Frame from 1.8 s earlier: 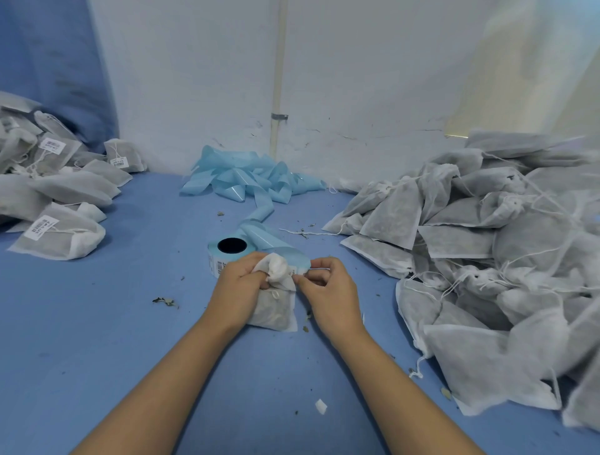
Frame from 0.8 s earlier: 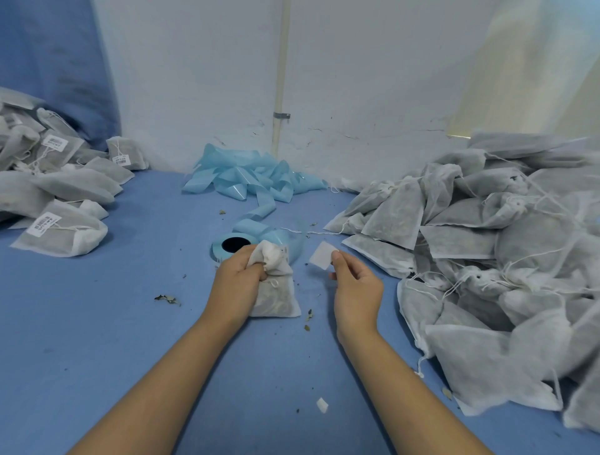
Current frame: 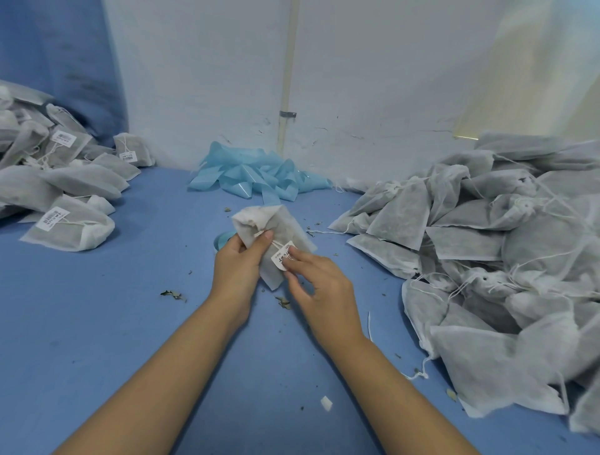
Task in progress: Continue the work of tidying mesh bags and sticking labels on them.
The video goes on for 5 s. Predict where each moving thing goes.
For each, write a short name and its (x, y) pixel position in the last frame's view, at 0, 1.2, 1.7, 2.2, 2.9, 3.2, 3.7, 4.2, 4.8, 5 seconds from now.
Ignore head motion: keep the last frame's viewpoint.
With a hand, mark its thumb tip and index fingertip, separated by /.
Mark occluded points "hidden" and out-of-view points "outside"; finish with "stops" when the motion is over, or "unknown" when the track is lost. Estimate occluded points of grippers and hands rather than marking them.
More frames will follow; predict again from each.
white mesh drawstring bag: (275, 241) (299, 232) (148, 189) stops
white mesh drawstring bag: (386, 256) (386, 256) (386, 256) (386, 256) (285, 236) (327, 227) (335, 239) (323, 248) (330, 247) (331, 243)
white barcode label: (283, 255) (299, 244) hidden hidden hidden hidden hidden hidden hidden hidden
left hand: (271, 232)/(273, 231) (285, 237)/(287, 255) (288, 229)/(287, 214) (292, 247)/(299, 235) (286, 232)/(287, 232) (300, 238)/(300, 226) (307, 265)/(314, 269) (301, 269)/(312, 258) (302, 273)/(312, 262) (289, 261)/(293, 266)
right hand: (287, 271)/(283, 257) (320, 248)/(316, 250) (348, 254)/(365, 239) (370, 251)/(369, 246) (312, 267)/(316, 245) (319, 259)/(316, 260) (316, 253)/(310, 261) (303, 264)/(299, 279) (322, 260)/(314, 256) (327, 254)/(317, 250)

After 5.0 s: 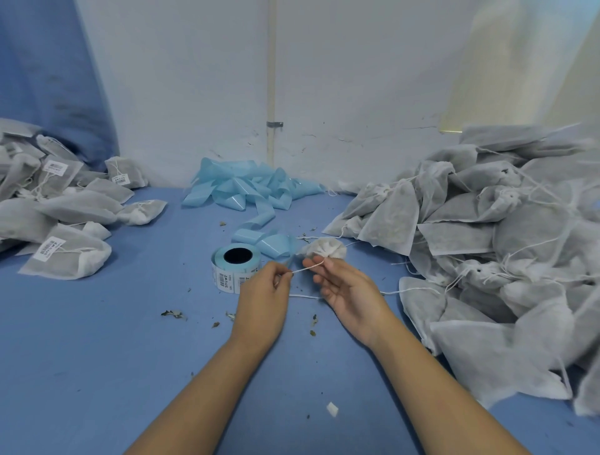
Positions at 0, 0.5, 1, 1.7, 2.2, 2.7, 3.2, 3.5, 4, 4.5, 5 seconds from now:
white mesh drawstring bag: (324, 250) (315, 252) (303, 244) (306, 256) (311, 261) (303, 253) (303, 251) (303, 252) (301, 255) (301, 255) (290, 244)
left hand: (286, 270)/(291, 275) (303, 273)/(302, 275) (313, 278)/(319, 281) (317, 281)/(318, 284) (288, 260)/(294, 269) (294, 263)/(302, 266) (297, 263)/(304, 268) (297, 263)/(303, 268) (294, 264)/(299, 266) (283, 290)/(305, 266) (275, 247)/(279, 239)
right hand: (322, 260)/(312, 257) (324, 269)/(320, 278) (326, 281)/(321, 234) (332, 263)/(326, 251) (302, 274)/(299, 271) (303, 275)/(306, 277) (309, 267)/(305, 268) (314, 265)/(310, 265) (320, 263)/(320, 265) (332, 255)/(334, 261) (314, 264)/(329, 262)

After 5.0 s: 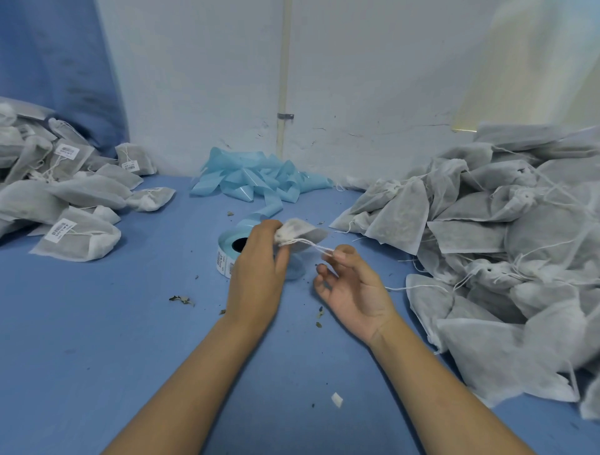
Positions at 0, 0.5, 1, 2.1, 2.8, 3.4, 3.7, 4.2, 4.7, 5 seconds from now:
white mesh drawstring bag: (300, 235) (310, 238) (310, 233) (283, 275) (276, 282) (288, 294) (283, 294) (282, 293) stops
roll of barcode labels: (235, 252) (235, 252) (235, 252) (235, 252) (243, 244) (247, 249) stops
white barcode label: hidden hidden hidden hidden hidden hidden (315, 265) (314, 267) (313, 266) (338, 254)
left hand: (285, 237)/(289, 230) (276, 229)/(291, 206) (320, 246)/(263, 199) (264, 259)/(273, 264) (261, 258)/(273, 254) (282, 282)/(281, 287) (277, 287)/(268, 284) (276, 286)/(273, 283) (276, 284)/(275, 281) (275, 280)/(275, 281)
right hand: (323, 255)/(339, 255) (319, 252)/(329, 254) (325, 250)/(331, 254) (295, 274)/(289, 273) (334, 262)/(329, 266) (339, 262)/(347, 233) (319, 274)/(315, 256) (322, 265)/(317, 262) (320, 260)/(312, 261) (343, 252)/(336, 253)

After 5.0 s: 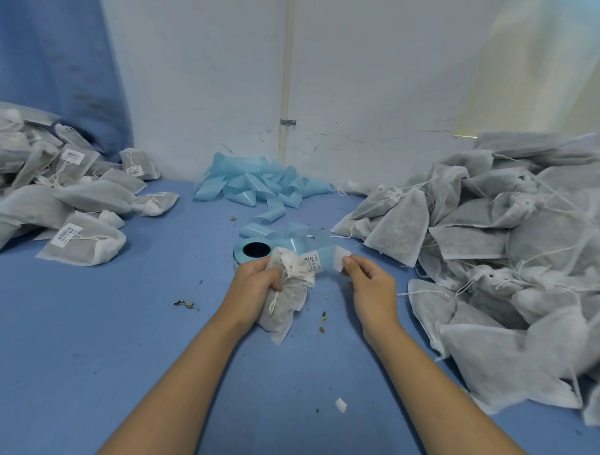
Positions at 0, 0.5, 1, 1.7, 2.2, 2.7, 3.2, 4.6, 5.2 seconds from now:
white mesh drawstring bag: (285, 294) (294, 253) (278, 238) (315, 241) (312, 245) (130, 154) (92, 215) stops
white mesh drawstring bag: (400, 227) (400, 227) (400, 227) (400, 227) (400, 227) (400, 227) (396, 235) (353, 238) (339, 253)
white barcode label: (341, 260) (327, 240) (292, 259) (318, 263) (315, 264) (134, 133) (77, 205) stops
left hand: (279, 286)/(279, 286) (298, 247)/(290, 226) (282, 236)/(276, 221) (324, 259)/(314, 248) (315, 262)/(315, 257) (261, 211)/(256, 211) (298, 230)/(303, 222) (291, 244)/(314, 252) (321, 272)/(318, 290)
right hand: (345, 257)/(339, 259) (335, 251)/(335, 238) (301, 274)/(297, 257) (323, 257)/(319, 256) (324, 257)/(320, 258) (333, 256)/(330, 250) (374, 263)/(390, 242) (339, 259)/(337, 258) (339, 270)/(330, 263)

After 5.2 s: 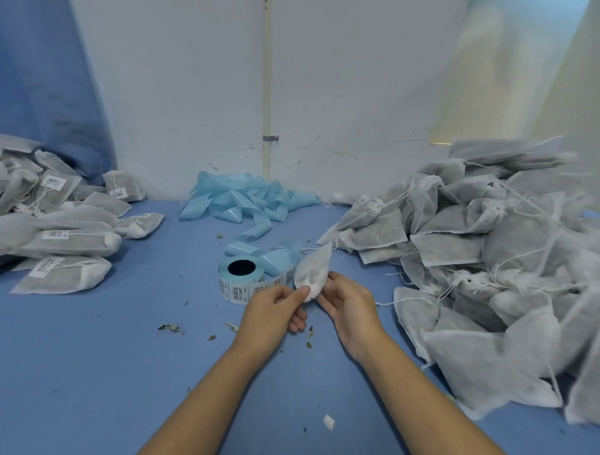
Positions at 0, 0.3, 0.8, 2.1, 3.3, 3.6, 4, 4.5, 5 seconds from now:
white mesh drawstring bag: (313, 271) (314, 271) (317, 271) (327, 266) (303, 255) (307, 255) (314, 285) stops
left hand: (306, 286)/(304, 305) (296, 288)/(305, 295) (301, 299)/(313, 276) (299, 294)/(309, 301) (296, 281)/(308, 275) (300, 284)/(314, 281) (305, 296)/(307, 302) (312, 305)/(310, 316) (293, 275)/(299, 285)
right hand: (324, 283)/(315, 277) (319, 274)/(312, 296) (302, 287)/(299, 292) (330, 277)/(323, 277) (322, 292)/(306, 259) (320, 290)/(309, 269) (320, 287)/(307, 278) (322, 285)/(318, 267) (309, 284)/(311, 279)

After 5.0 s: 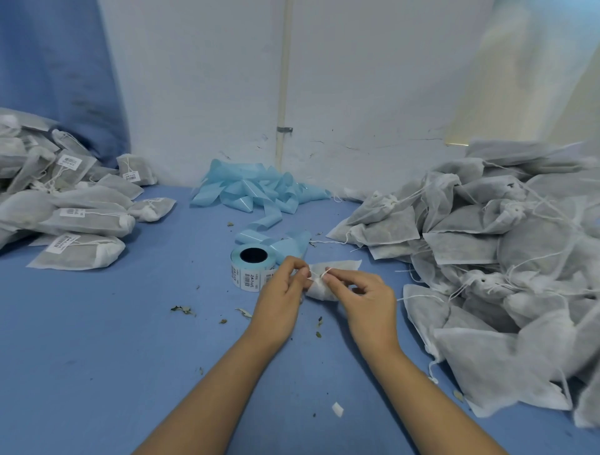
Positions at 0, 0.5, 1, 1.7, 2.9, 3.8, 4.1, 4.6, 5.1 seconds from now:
white mesh drawstring bag: (330, 279) (334, 274) (340, 267) (336, 268) (333, 272) (310, 266) (311, 266) (303, 267) (296, 265)
left hand: (306, 265)/(311, 275) (310, 270)/(318, 273) (317, 273)/(324, 282) (318, 274)/(325, 282) (304, 292)/(313, 274) (282, 259)/(296, 252) (313, 289)/(305, 252) (325, 268)/(292, 247) (303, 264)/(297, 253)
right hand: (322, 275)/(325, 269) (320, 284)/(321, 282) (324, 284)/(322, 289) (341, 275)/(340, 277) (342, 280)/(337, 280) (324, 279)/(330, 280) (328, 278)/(333, 280) (323, 281)/(328, 282) (316, 287)/(318, 284)

